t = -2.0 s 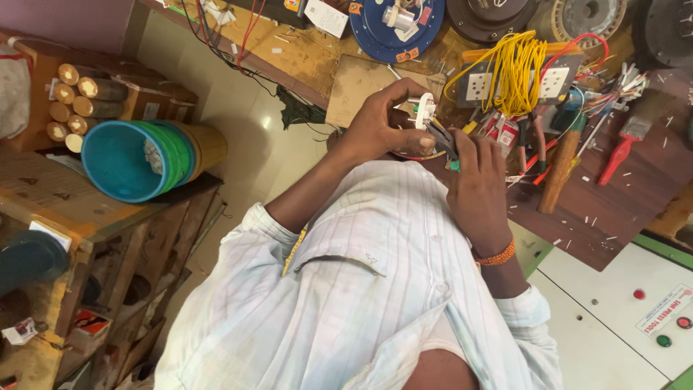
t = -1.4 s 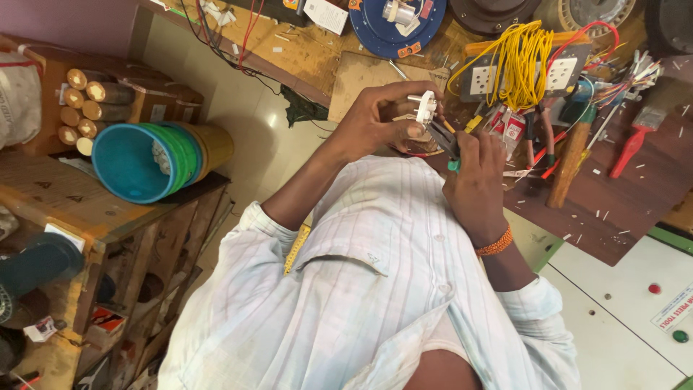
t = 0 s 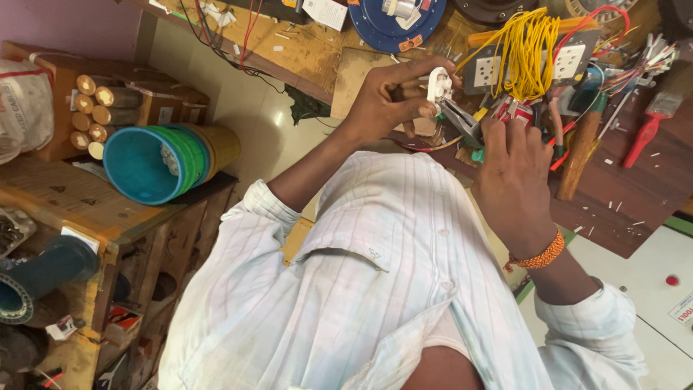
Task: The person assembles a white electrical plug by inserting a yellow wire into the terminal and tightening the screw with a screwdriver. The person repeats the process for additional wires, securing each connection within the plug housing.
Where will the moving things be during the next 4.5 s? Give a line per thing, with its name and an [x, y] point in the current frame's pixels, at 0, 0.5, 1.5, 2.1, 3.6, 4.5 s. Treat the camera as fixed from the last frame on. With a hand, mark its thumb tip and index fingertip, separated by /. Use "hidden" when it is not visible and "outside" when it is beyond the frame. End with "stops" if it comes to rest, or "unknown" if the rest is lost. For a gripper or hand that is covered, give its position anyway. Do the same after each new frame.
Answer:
white electrical plug body: [439, 87] [447, 99] [437, 91] [453, 70] [411, 67] [419, 83]
green-handled pliers: [468, 129] [481, 127] [471, 120] [476, 113] [444, 101] [451, 110]
left hand: [434, 112]/[447, 60] [436, 124]/[452, 62] [430, 113]/[449, 63] [417, 69]/[424, 98] [401, 75]/[413, 53] [412, 102]/[418, 69]
right hand: [492, 161]/[485, 128] [490, 161]/[492, 109] [485, 150]/[486, 110] [471, 122]/[481, 95] [451, 123]/[454, 81] [467, 129]/[462, 89]

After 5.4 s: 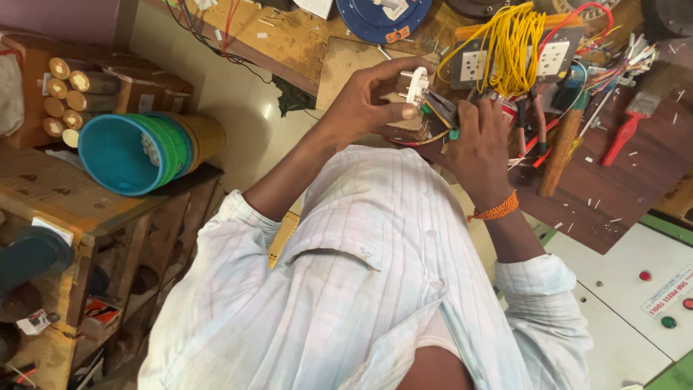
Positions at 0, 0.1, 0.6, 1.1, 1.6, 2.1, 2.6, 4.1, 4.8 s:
white electrical plug body: [417, 87] [418, 87] [417, 93] [415, 88] [426, 66] [418, 65] [415, 62] [405, 47] [405, 47]
green-handled pliers: [447, 116] [448, 114] [451, 122] [450, 119] [448, 107] [437, 113] [435, 122] [470, 148] [582, 189]
white plug cover: hidden hidden hidden hidden hidden hidden hidden [363, 116] [359, 73]
left hand: [414, 117]/[428, 61] [413, 117]/[428, 65] [413, 123]/[428, 68] [415, 118]/[427, 61] [398, 66]/[406, 89] [402, 73]/[406, 52] [406, 72]/[404, 69] [379, 71]/[375, 62] [355, 77]/[349, 50]
right hand: [455, 135]/[459, 100] [451, 142]/[463, 103] [458, 150]/[464, 113] [458, 152]/[464, 113] [443, 125]/[446, 102] [434, 133]/[440, 108] [423, 147]/[431, 128] [456, 138]/[466, 131] [572, 166]/[622, 155]

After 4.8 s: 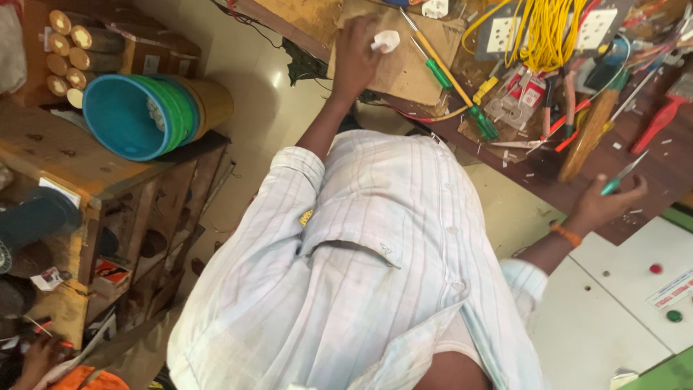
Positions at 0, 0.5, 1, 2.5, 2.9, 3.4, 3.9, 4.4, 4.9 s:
white electrical plug body: [435, 8] [430, 16] [426, 24] [303, 134] [346, 96] [419, 31] [407, 38] [385, 63] [422, 55]
green-handled pliers: [619, 178] [601, 175] [587, 146] stops
coiled yellow wire: [549, 32] [549, 32] [549, 32] [549, 32] [549, 32] [549, 32] [549, 32] outside [550, 9]
white plug cover: [386, 41] hidden hidden [368, 20] stops
right hand: [611, 152]/[670, 143] [636, 149]/[654, 139] [577, 165]/[578, 158] [531, 114]/[529, 108] [528, 122]/[528, 115] [539, 133]/[539, 125] [536, 72]/[537, 61] outside [671, 51]/[663, 48]

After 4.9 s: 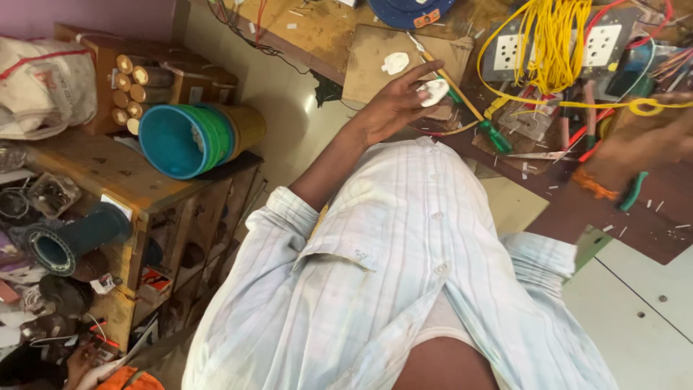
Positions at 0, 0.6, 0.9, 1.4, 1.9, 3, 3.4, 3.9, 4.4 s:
white electrical plug body: [433, 92] [413, 80] [415, 73] [440, 73] [438, 75] [438, 71] [437, 68] [417, 109] [410, 105]
coiled yellow wire: [554, 46] [524, 34] [518, 31] [521, 31] [526, 32] [524, 34] [522, 36] [526, 34] [520, 33]
left hand: [426, 93]/[438, 59] [408, 55]/[428, 57] [386, 41]/[421, 28] [438, 80]/[434, 22] [435, 85]/[410, 21] [434, 82]/[403, 16] [432, 81]/[402, 14] [436, 80]/[439, 45] [434, 69]/[441, 61]
right hand: outside [488, 73]/[482, 72] [464, 73]/[466, 68] [455, 68]/[457, 68] [457, 69]/[457, 68] [448, 81]/[456, 71] [447, 80]/[455, 72] [451, 76]/[458, 69] [442, 88]/[446, 73]

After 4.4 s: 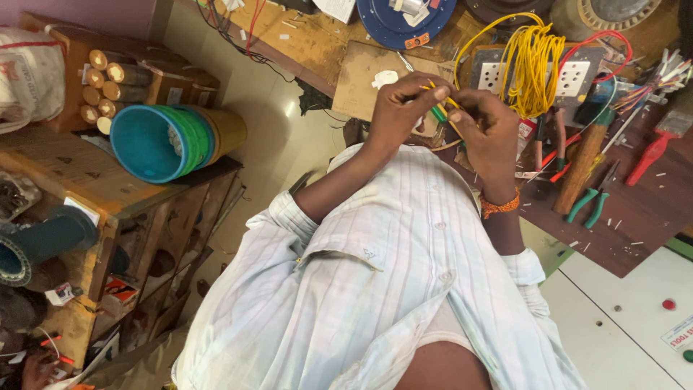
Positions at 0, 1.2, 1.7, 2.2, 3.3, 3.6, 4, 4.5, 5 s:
white electrical plug body: [419, 124] [406, 126] [418, 100] [401, 115] [417, 123] [418, 125] [420, 128] [417, 128] [415, 119]
left hand: [444, 93]/[450, 87] [433, 103]/[441, 101] [401, 64]/[434, 69] [422, 85]/[428, 79] [444, 92]/[448, 81] [445, 95]/[444, 65] [447, 95]/[455, 78] [448, 97]/[456, 80] [442, 86]/[446, 78]
right hand: [449, 111]/[454, 98] [448, 118]/[447, 122] [496, 101]/[496, 100] [465, 116]/[476, 113] [460, 115]/[469, 112] [460, 112]/[469, 110] [455, 117]/[464, 114] [454, 116]/[462, 114] [451, 110]/[458, 107]

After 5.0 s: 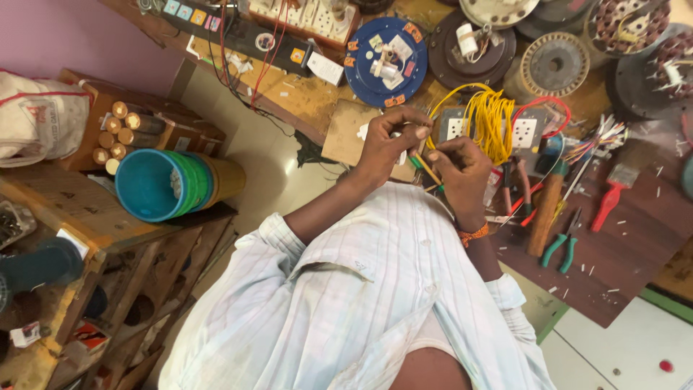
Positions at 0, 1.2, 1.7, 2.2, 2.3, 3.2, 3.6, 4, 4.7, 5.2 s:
white electrical plug body: [402, 157] [402, 153] [414, 144] [404, 152] [405, 151] [413, 139] [417, 134] [418, 147] [432, 136] [439, 130]
coiled yellow wire: [489, 122] [487, 148] [497, 136] [501, 143] [501, 140] [511, 130] [507, 136] [512, 119] [513, 121] [508, 108]
left hand: [423, 130]/[427, 125] [425, 113]/[428, 113] [437, 103]/[447, 103] [445, 136]/[454, 126] [445, 134]/[451, 125] [454, 136]/[457, 130] [450, 109]/[456, 104] [456, 122]/[473, 109] [470, 136]/[477, 132] [453, 94]/[459, 97]
right hand: [432, 153]/[439, 151] [448, 133]/[448, 132] [466, 131]/[467, 128] [456, 145]/[454, 142] [453, 146]/[451, 145] [456, 158]/[453, 160] [452, 151]/[452, 147] [483, 137]/[480, 133] [475, 140]/[472, 137] [500, 126]/[497, 127]

